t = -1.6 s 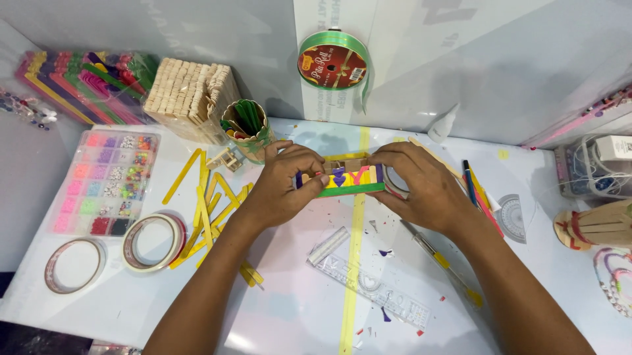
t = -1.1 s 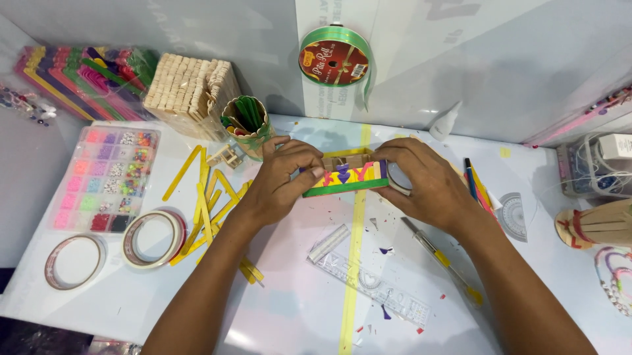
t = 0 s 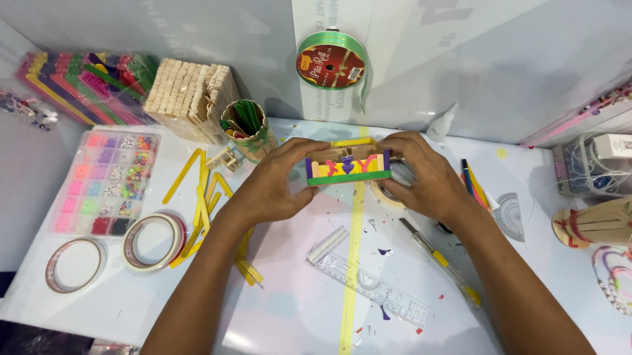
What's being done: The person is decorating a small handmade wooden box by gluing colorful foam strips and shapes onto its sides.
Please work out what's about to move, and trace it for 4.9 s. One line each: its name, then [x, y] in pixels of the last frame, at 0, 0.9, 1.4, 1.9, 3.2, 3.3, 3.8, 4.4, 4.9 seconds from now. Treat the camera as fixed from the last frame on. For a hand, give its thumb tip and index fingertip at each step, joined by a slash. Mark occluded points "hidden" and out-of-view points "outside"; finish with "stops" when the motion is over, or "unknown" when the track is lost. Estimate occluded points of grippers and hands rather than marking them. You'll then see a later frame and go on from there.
small purple foam piece: hidden hidden hidden hidden [344, 155] [344, 155] [344, 155] [369, 163] [378, 164]
left hand: [311, 191]/[329, 145] [311, 193]/[329, 158] [323, 201]/[326, 129] [323, 186]/[329, 136] [338, 201]/[335, 132] [338, 201]/[335, 132] [337, 199]/[335, 133] [329, 193]/[326, 127] [326, 196]/[329, 134]
right hand: [380, 176]/[379, 145] [382, 179]/[376, 150] [379, 183]/[374, 150] [368, 172]/[368, 147] [347, 165]/[355, 155] [349, 166]/[354, 156] [352, 164]/[355, 159] [378, 170]/[377, 164] [384, 168]/[383, 155]

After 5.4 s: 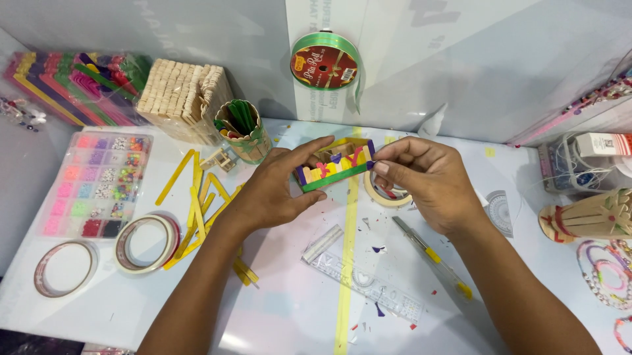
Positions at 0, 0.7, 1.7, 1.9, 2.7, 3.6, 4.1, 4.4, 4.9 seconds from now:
decorated wooden stick box: [334, 166] [334, 173] [338, 173] [338, 173] [338, 173] [338, 173] [333, 170] [344, 176] [344, 174]
small purple foam piece: [371, 165] [384, 189] [336, 173] [338, 187] [363, 248] [369, 215] [352, 200] [345, 180] [344, 174]
left hand: [318, 198]/[328, 136] [314, 222]/[344, 169] [330, 169]/[335, 171] [333, 184]/[336, 186] [356, 248]/[358, 250] [325, 218]/[331, 195] [326, 207]/[330, 201] [333, 194]/[336, 191] [336, 189]/[339, 184]
right hand: [380, 168]/[377, 161] [391, 200]/[391, 199] [444, 187]/[443, 177] [446, 214]/[443, 199] [369, 249]/[366, 248] [379, 216]/[379, 210] [362, 202]/[359, 199] [358, 184]/[357, 181] [356, 183]/[353, 180]

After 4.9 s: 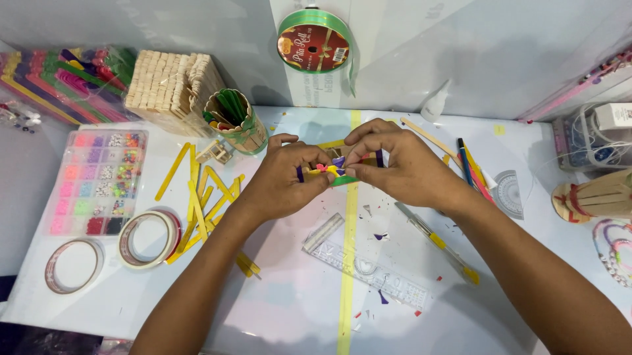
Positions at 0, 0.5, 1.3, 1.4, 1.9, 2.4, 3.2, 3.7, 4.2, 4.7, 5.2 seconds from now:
right hand: [352, 171]/[348, 167] [353, 171]/[349, 170] [350, 170]/[351, 168] [349, 170]/[350, 168] [352, 170]/[349, 166] [347, 167]/[345, 165] [348, 169]/[343, 167] [349, 167]/[346, 168] [349, 167]/[339, 154] stops

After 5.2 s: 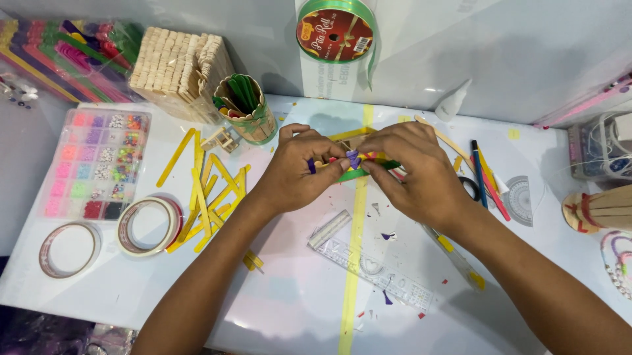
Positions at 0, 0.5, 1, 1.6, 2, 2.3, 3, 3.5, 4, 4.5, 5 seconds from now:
decorated wooden stick box: [352, 154] [354, 154] [353, 153] [351, 155] [348, 153] [348, 153] [348, 154] [352, 166] [356, 176] [357, 168] [354, 160]
small purple foam piece: [353, 155] [355, 154] [355, 157] [346, 161] [343, 163] [341, 165] [342, 167] [352, 166] [354, 169] [355, 173] [360, 180]
left hand: [347, 163]/[348, 165] [349, 163]/[350, 165] [347, 165]/[349, 171] [335, 168]/[341, 167] [338, 178]/[338, 172] [340, 179]/[337, 175] [343, 177]/[337, 177] [330, 158]/[341, 145] [340, 167]/[345, 145] [351, 190]/[351, 178] [356, 193]/[354, 187]
right hand: [367, 163]/[358, 151] [364, 166]/[366, 154] [359, 168]/[363, 159] [361, 175]/[362, 158] [363, 174]/[360, 160] [361, 175]/[360, 162] [361, 178]/[362, 165] [366, 184]/[364, 164] [374, 198]/[365, 166] [375, 196]/[366, 171] [370, 185]/[367, 177]

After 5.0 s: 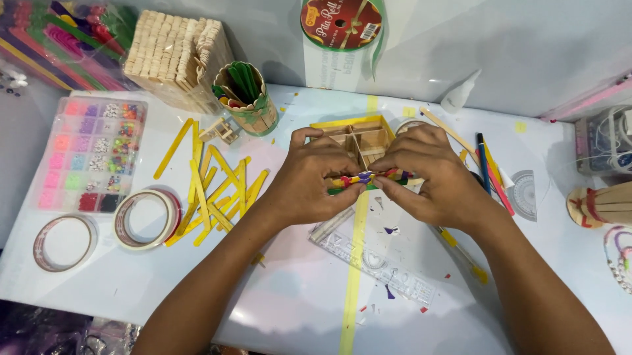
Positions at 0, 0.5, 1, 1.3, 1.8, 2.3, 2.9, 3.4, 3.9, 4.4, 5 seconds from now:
small purple foam piece: [365, 175] [366, 176] [365, 173] [361, 174] [358, 180] [358, 182] [357, 182] [354, 173] [358, 161] stops
left hand: [361, 187]/[359, 181] [362, 185]/[359, 179] [361, 182]/[360, 175] [356, 183]/[358, 175] [352, 186]/[354, 179] [351, 186]/[354, 180] [351, 185]/[353, 180] [351, 179]/[352, 172] [345, 172]/[348, 176] [356, 183]/[352, 175] [352, 178]/[352, 175]
right hand: [376, 180]/[372, 172] [373, 180]/[373, 174] [373, 177]/[376, 172] [368, 177]/[373, 173] [364, 181]/[369, 179] [362, 184]/[368, 179] [360, 183]/[366, 180] [362, 175]/[365, 171] [368, 171]/[369, 166] [372, 169]/[366, 165] [375, 173]/[366, 167]

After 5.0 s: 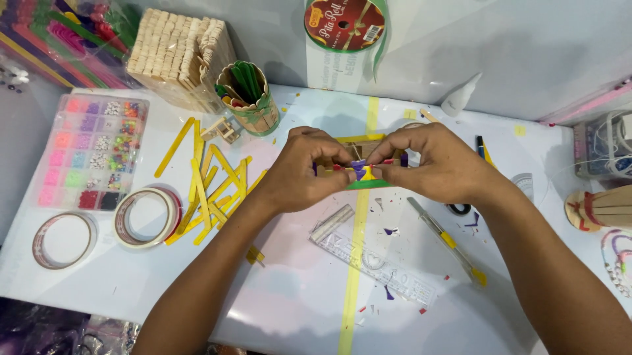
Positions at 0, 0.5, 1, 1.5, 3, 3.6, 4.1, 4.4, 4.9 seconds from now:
decorated wooden stick box: [361, 163] [367, 160] [362, 153] [355, 145] [368, 170] [368, 172] [366, 170] stops
small purple foam piece: [358, 164] [368, 152] [358, 145] [352, 117] [367, 142] stops
white glue bottle: [459, 97] [459, 97] [459, 97] [459, 97] [461, 92] [445, 146] [422, 166] [416, 164] [411, 165]
left hand: [353, 179]/[353, 176] [349, 175]/[349, 168] [339, 167]/[342, 161] [344, 168]/[345, 113] [352, 180]/[369, 150] stops
right hand: [376, 174]/[367, 168] [386, 164]/[378, 152] [391, 173]/[391, 125] [384, 156]/[385, 112] [453, 97]/[466, 97] [436, 155]/[438, 135] [421, 176]/[413, 153] [420, 174]/[412, 155] [417, 173]/[410, 153]

